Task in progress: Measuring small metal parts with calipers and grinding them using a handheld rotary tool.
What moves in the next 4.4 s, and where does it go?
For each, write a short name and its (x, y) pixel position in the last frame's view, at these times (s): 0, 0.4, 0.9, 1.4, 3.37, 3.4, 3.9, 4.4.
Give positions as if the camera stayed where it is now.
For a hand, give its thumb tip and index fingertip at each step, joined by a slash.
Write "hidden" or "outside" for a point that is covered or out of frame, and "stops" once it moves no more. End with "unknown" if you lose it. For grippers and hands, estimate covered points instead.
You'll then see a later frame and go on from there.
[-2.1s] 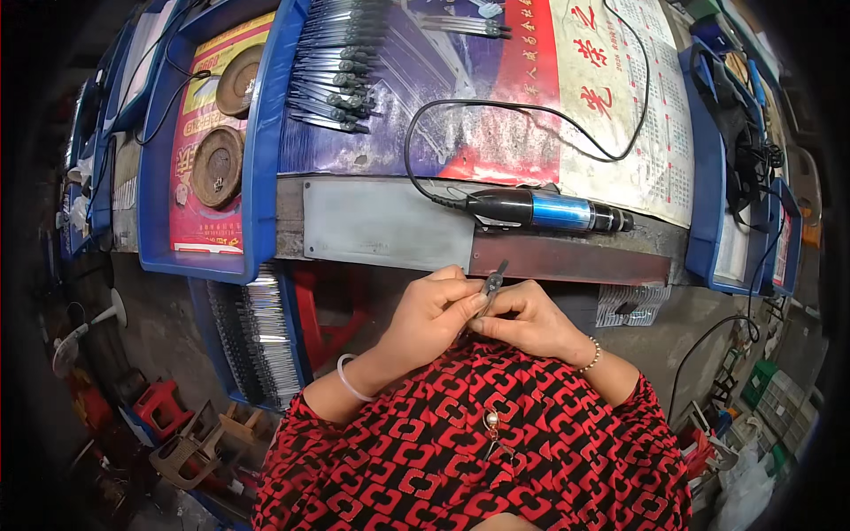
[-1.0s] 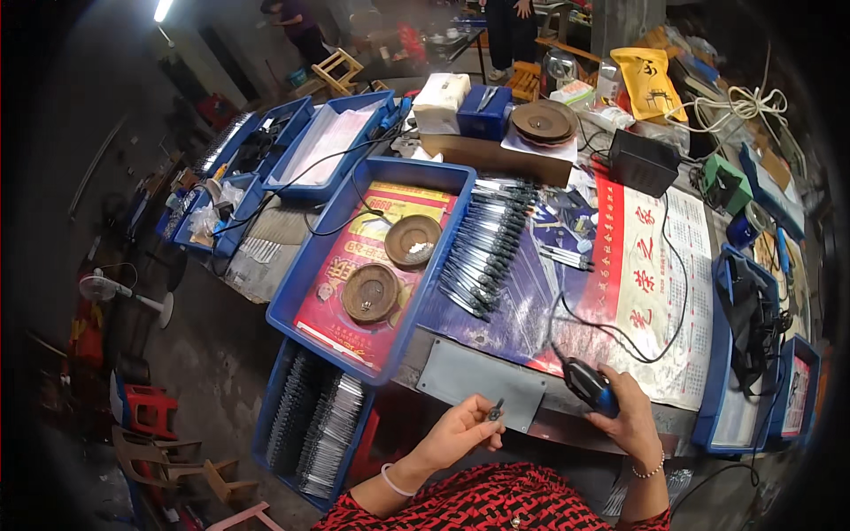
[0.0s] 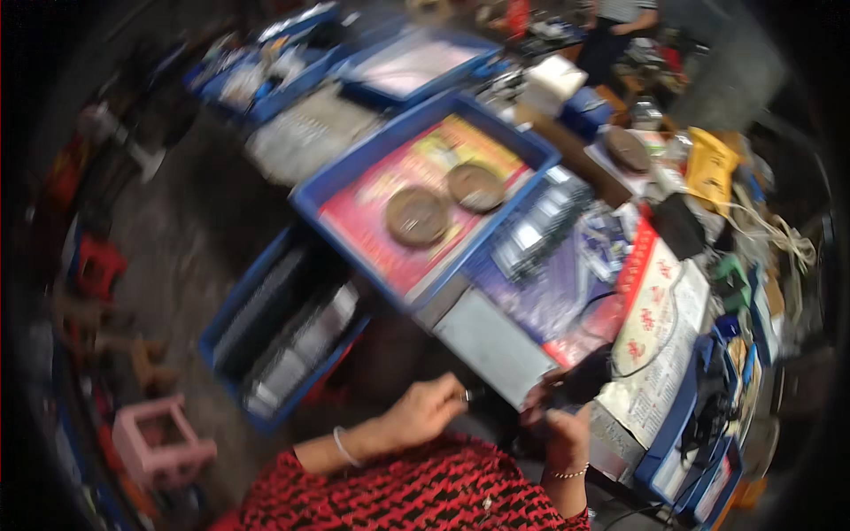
blue and black rotary tool: (568, 393) (564, 393) (561, 399) (594, 407) (682, 413) (682, 412) (689, 422) (689, 421)
slim metal part with dark tip: (465, 396) (281, 349) (288, 355) hidden hidden hidden hidden hidden
slim metal part with dark tip: hidden hidden hidden hidden (569, 402) (570, 402) (597, 390) (595, 386)
left hand: (463, 405)/(458, 398) (285, 351)/(285, 345) (295, 354)/(286, 350) (298, 348)/(290, 344) (562, 402)/(561, 401) (562, 402)/(562, 402) (597, 382)/(596, 389) (596, 374)/(596, 388)
right hand: (551, 415)/(550, 376) (559, 405)/(559, 360) (554, 411)/(557, 366) (590, 423)/(595, 381) (682, 409)/(699, 404) (681, 405)/(698, 401) (698, 435)/(710, 415) (698, 444)/(714, 418)

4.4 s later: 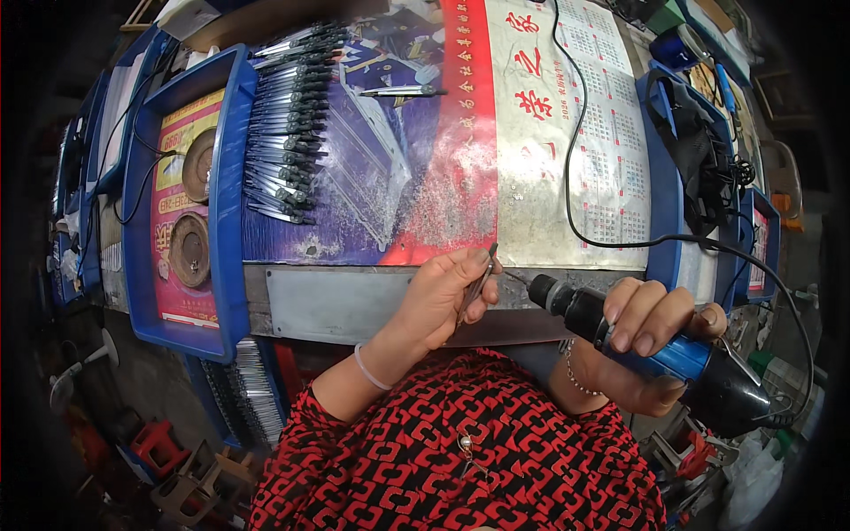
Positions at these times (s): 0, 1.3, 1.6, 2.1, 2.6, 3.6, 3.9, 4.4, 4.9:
blue and black rotary tool: (651, 348) (612, 346) (605, 382) (598, 411) (600, 422) (602, 441) (590, 464) (580, 469) (583, 451)
slim metal part with dark tip: (477, 283) (441, 285) (447, 292) (451, 300) (453, 297) (433, 309) (426, 321) (418, 319) (415, 308)
left hand: (479, 252)/(494, 267) (425, 250)/(460, 264) (429, 260)/(468, 278) (430, 270)/(465, 288) (435, 265)/(472, 285) (402, 282)/(442, 303) (393, 295)/(437, 311) (387, 290)/(429, 304) (386, 282)/(423, 293)
right hand: (676, 402)/(716, 311) (645, 424)/(715, 302) (600, 458)/(684, 356) (583, 495)/(677, 409) unknown

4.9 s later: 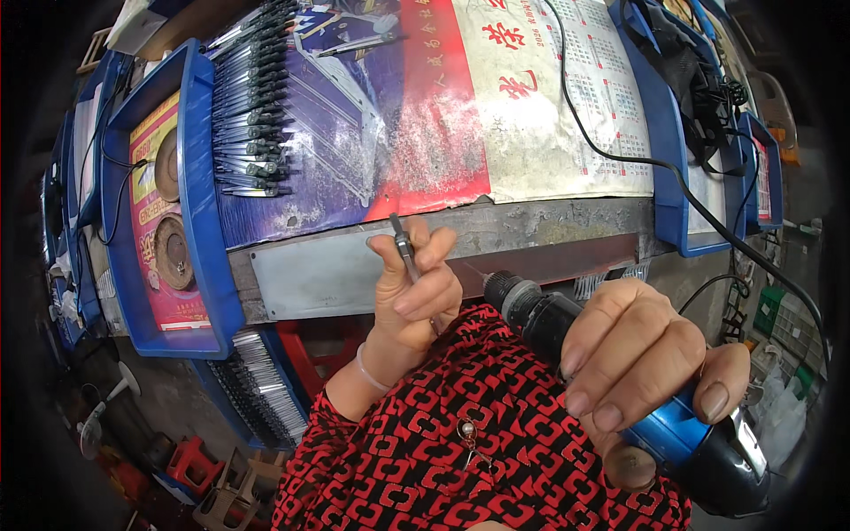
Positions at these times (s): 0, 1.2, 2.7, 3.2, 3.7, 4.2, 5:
blue and black rotary tool: (635, 396) (609, 401) (537, 330) (483, 286) (510, 291) (495, 385) (473, 388)
slim metal part with dark tip: (408, 259) (417, 315) (452, 306) (454, 303) (456, 300) (466, 300) (471, 297)
left hand: (371, 235)/(414, 240) (426, 316)/(421, 316) (456, 303)/(459, 304) (453, 301)/(462, 307) (460, 301)/(474, 318) (471, 309)/(485, 312) (472, 308)/(487, 312)
right hand: (614, 485)/(723, 395) (589, 461)/(657, 385) (485, 345)/(495, 292) (462, 316)/(461, 280) (481, 320)/(476, 274) (494, 439)/(521, 396) (460, 438)/(482, 398)

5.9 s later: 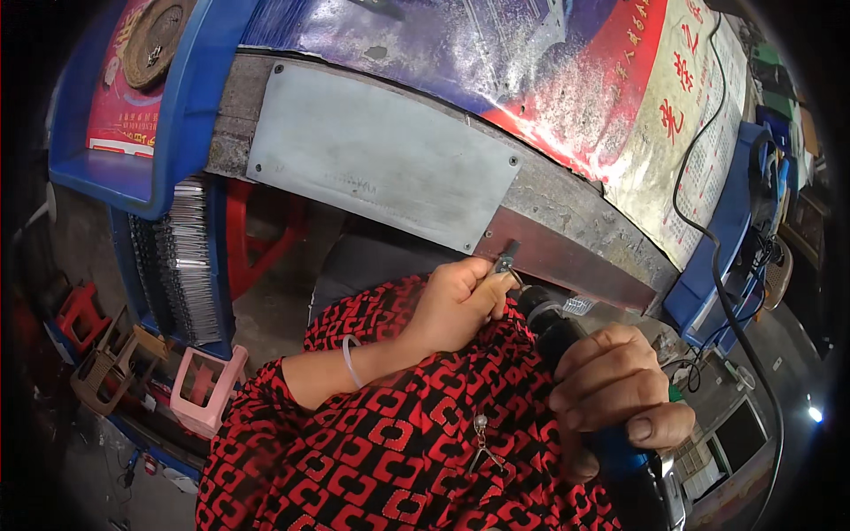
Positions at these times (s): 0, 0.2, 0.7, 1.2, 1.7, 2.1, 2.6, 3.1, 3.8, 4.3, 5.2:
blue and black rotary tool: (604, 418) (605, 416) (603, 416) (597, 409) (599, 418) (604, 418) (594, 420) (609, 420) (632, 401) (595, 241) (584, 217)
slim metal part with dark tip: (502, 265) (503, 265) (504, 268) (504, 269) (503, 265) (503, 265) (505, 265) (501, 266) (498, 261) (508, 255) (507, 284)
left hand: (507, 278)/(512, 291) (508, 279)/(513, 288) (510, 281)/(515, 291) (511, 280)/(512, 297) (509, 276)/(511, 295) (510, 274)/(509, 297) (511, 276)/(501, 303) (509, 277)/(513, 295) (509, 267)/(498, 295) (507, 268)/(511, 272) (508, 294)/(518, 280)
right hand: (562, 472)/(640, 430) (561, 471)/(638, 429) (565, 466)/(634, 430) (551, 462)/(617, 421) (548, 465)/(621, 427) (557, 480)/(642, 423) (540, 468)/(611, 429) (564, 479)/(647, 423) (581, 435)/(653, 365) (563, 254)/(617, 224) (484, 326)/(481, 319)

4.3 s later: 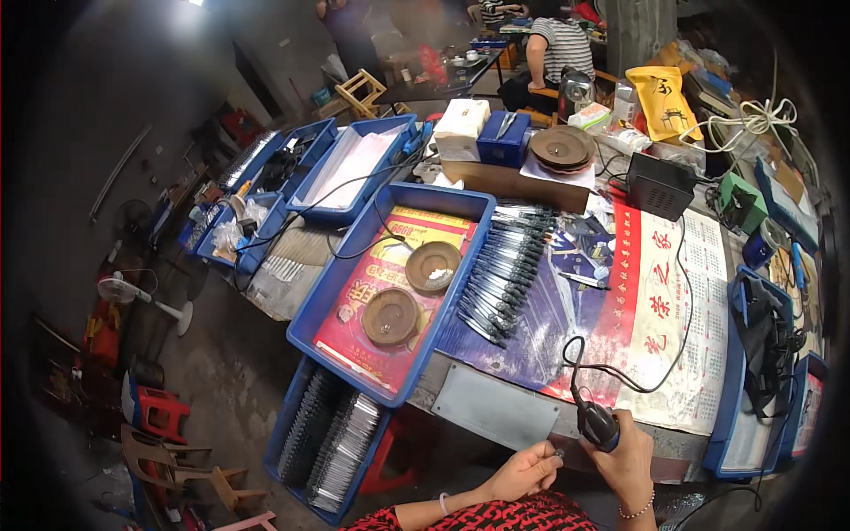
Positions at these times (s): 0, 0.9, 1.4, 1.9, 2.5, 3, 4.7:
blue and black rotary tool: (604, 433) (601, 425) (601, 425) (601, 425) (600, 424) (654, 443) (597, 456)
slim metal part with dark tip: (556, 454) (554, 466) (541, 476) (535, 472) (530, 443) (525, 455) (552, 475)
left hand: (555, 460)/(560, 465) (553, 469)/(562, 465) (541, 477)/(550, 473) (536, 467)/(551, 466) (523, 455)/(529, 436) (504, 464)/(509, 451) (553, 473)/(553, 478)
right hand: (587, 446)/(613, 419) (540, 489)/(540, 489) (528, 498)/(526, 499) (532, 495)/(529, 501) (604, 439)/(601, 402) (631, 459)/(662, 390) (594, 466)/(572, 446)

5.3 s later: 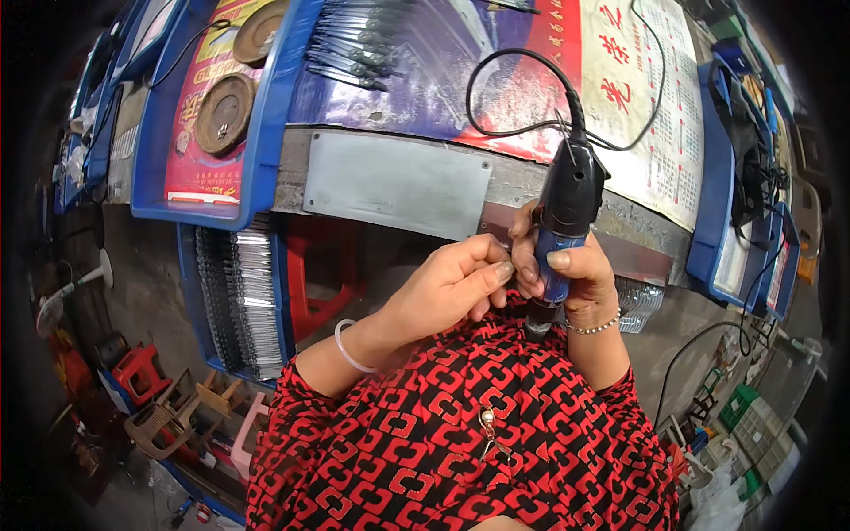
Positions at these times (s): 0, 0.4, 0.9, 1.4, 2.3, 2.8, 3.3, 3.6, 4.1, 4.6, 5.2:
blue and black rotary tool: (559, 242) (526, 232) (449, 243) (465, 237) (590, 252) (745, 309) (755, 336) (755, 338) (763, 250) (746, 224) (710, 164)
slim metal part with dark tip: (509, 265) (472, 244) (328, 298) (260, 324) (259, 328) hidden hidden hidden hidden hidden hidden
slim metal part with dark tip: (509, 5) (509, 5) (509, 5) (509, 5) (509, 5) (509, 5) (509, 5) (516, 7) (555, 34) (577, 178) (532, 188)
left hand: (505, 268)/(510, 275) (469, 282)/(476, 250) (424, 279)/(414, 258) (259, 322)/(261, 319) (254, 323)/(256, 327) (243, 321)/(253, 335) (487, 107)/(487, 88) (524, 13)/outside (556, 42)/(552, 27) (573, 190)/(581, 169) (539, 174)/(541, 173)
right hand: (560, 258)/(519, 226) (521, 249)/(490, 215) (437, 247)/(423, 217) (459, 256)/(433, 185) (649, 270)/(613, 172) (772, 365)/(791, 262) (771, 375)/(784, 312) (765, 374)/(775, 319) (776, 284)/(780, 230) (764, 249)/(763, 207) (715, 166)/(724, 140)

